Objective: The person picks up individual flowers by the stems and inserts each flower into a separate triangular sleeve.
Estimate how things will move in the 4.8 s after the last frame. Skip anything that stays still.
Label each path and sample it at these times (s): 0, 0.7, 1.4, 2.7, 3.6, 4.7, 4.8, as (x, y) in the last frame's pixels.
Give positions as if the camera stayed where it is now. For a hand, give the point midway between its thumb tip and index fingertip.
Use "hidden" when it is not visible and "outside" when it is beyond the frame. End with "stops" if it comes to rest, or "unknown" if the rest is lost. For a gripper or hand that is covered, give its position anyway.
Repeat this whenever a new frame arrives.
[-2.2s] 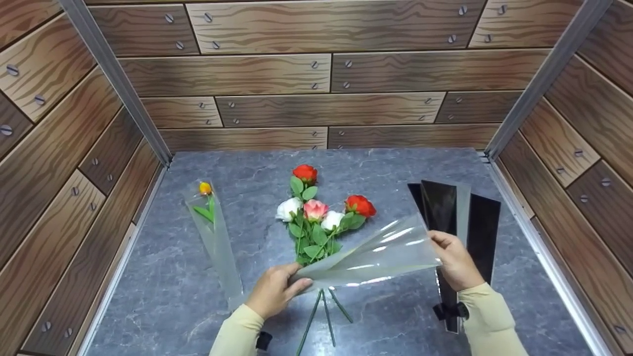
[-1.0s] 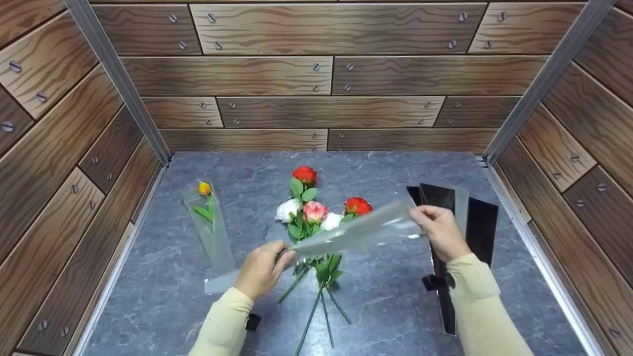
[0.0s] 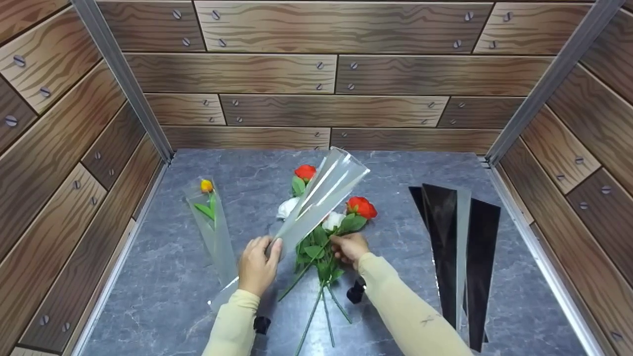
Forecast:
clear plastic flower sleeve: (300, 222) (304, 228) (328, 253) (343, 278) (334, 277) stops
red rose: (345, 227) (346, 226) (403, 225) (479, 196) (493, 197) (488, 200) (481, 199)
left hand: (290, 244) (294, 247) (319, 265) (321, 288) (314, 285) (309, 287) (308, 287)
right hand: (340, 243) (344, 238) (399, 235) (474, 203) (489, 202) (481, 204) (475, 204)

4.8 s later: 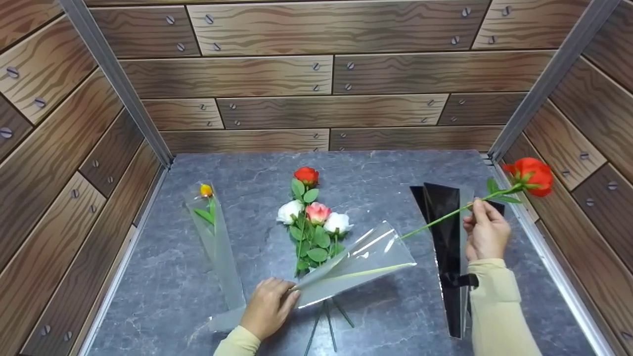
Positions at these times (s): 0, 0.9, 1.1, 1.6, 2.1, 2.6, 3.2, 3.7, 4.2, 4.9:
clear plastic flower sleeve: (330, 281) (336, 270) (336, 268) (345, 272) (352, 269) (357, 267) (360, 265) (359, 266) (348, 244) (356, 248)
red rose: (483, 200) (419, 215) (417, 217) (418, 225) (422, 223) (426, 222) (427, 225) (430, 220) (401, 193) (423, 210)
left hand: (309, 291) (312, 285) (313, 284) (318, 284) (331, 291) (339, 278) (346, 279) (348, 284) (339, 268) (339, 270)
right hand: (477, 204) (416, 225) (415, 229) (414, 236) (414, 237) (420, 233) (418, 240) (422, 234) (457, 205) (440, 195)

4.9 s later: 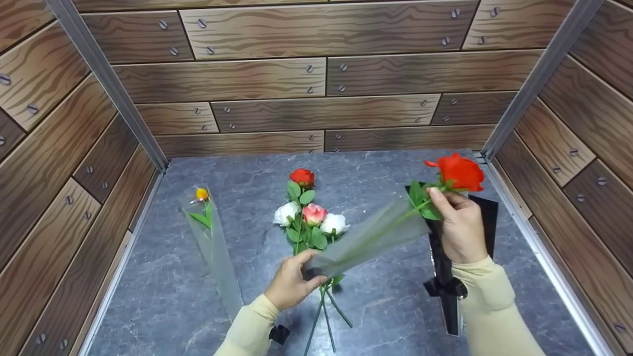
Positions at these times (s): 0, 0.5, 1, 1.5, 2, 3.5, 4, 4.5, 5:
red rose: (417, 209) (420, 209) (423, 212) (410, 219) (401, 222) (374, 223) (367, 232) (358, 244) (356, 244)
left hand: (336, 270) (341, 272) (347, 283) (349, 285) (353, 283) (359, 270) (361, 265) stops
right hand: (434, 193) (438, 194) (440, 196) (428, 207) (423, 201) (427, 183) (416, 199) (397, 215) (396, 206)

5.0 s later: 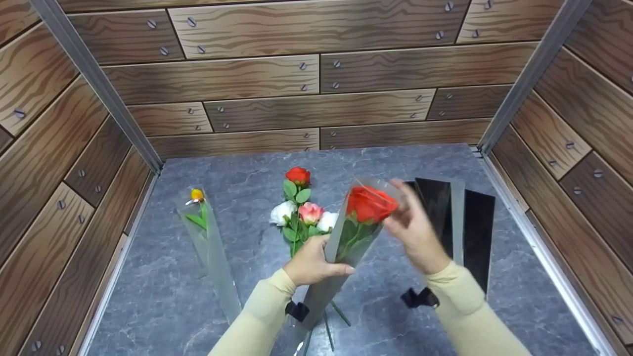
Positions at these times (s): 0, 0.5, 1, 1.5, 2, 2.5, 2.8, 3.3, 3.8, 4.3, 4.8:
clear plastic flower sleeve: (342, 253) (349, 247) (357, 238) (350, 233) (304, 232) (254, 249) (235, 255) (230, 255) stops
red rose: (352, 242) (378, 217) (401, 198) (378, 190) (305, 191) (248, 216) (227, 221) (224, 225) stops
yellow tulip in clear sleeve: (211, 248) (211, 248) (211, 248) (211, 248) (211, 248) (211, 248) (211, 248) (211, 248) (204, 245) (204, 237) (207, 251)
left hand: (362, 262) (345, 275) (323, 294) (333, 295) (319, 302) (285, 299) (268, 297) (255, 299) stops
right hand: (392, 203) (412, 186) (439, 172) (361, 230) (316, 247) (276, 271) (262, 269) (251, 285) (249, 283) (264, 278) (258, 293)

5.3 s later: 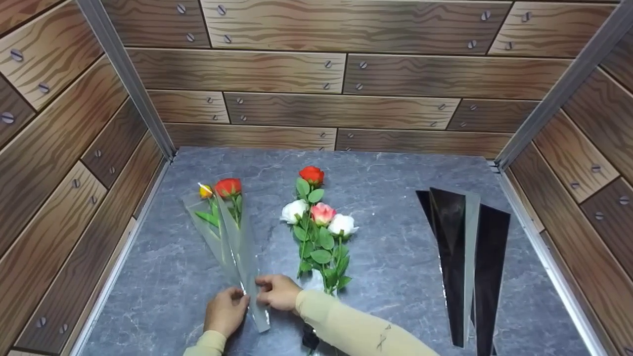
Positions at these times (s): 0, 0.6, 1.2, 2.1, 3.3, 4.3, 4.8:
black triangular flower sleeve: (453, 252) (453, 252) (453, 252) (453, 252) (457, 259) (424, 259) (402, 265)
left hand: (259, 295) (247, 300) (265, 289) (275, 303) (286, 307) (383, 297) (385, 300)
right hand: (267, 291) (263, 297) (380, 256) (465, 290) (469, 284) (416, 272) (410, 267)

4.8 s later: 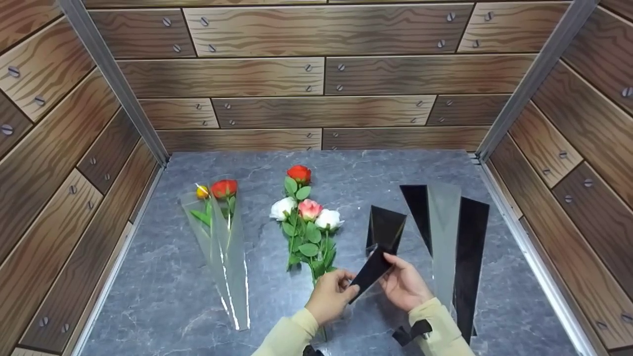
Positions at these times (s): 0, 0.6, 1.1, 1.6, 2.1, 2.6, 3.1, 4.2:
black triangular flower sleeve: (381, 251) (385, 265) (376, 264) (383, 261) (378, 266) (374, 266) (374, 266) (376, 255)
left hand: (367, 285) (345, 291) (316, 282) (299, 276) (287, 276) (279, 279) (277, 282) (313, 277)
right hand: (391, 254) (413, 250) (425, 254) (438, 258) (447, 260) (446, 262) (450, 260) (444, 243)

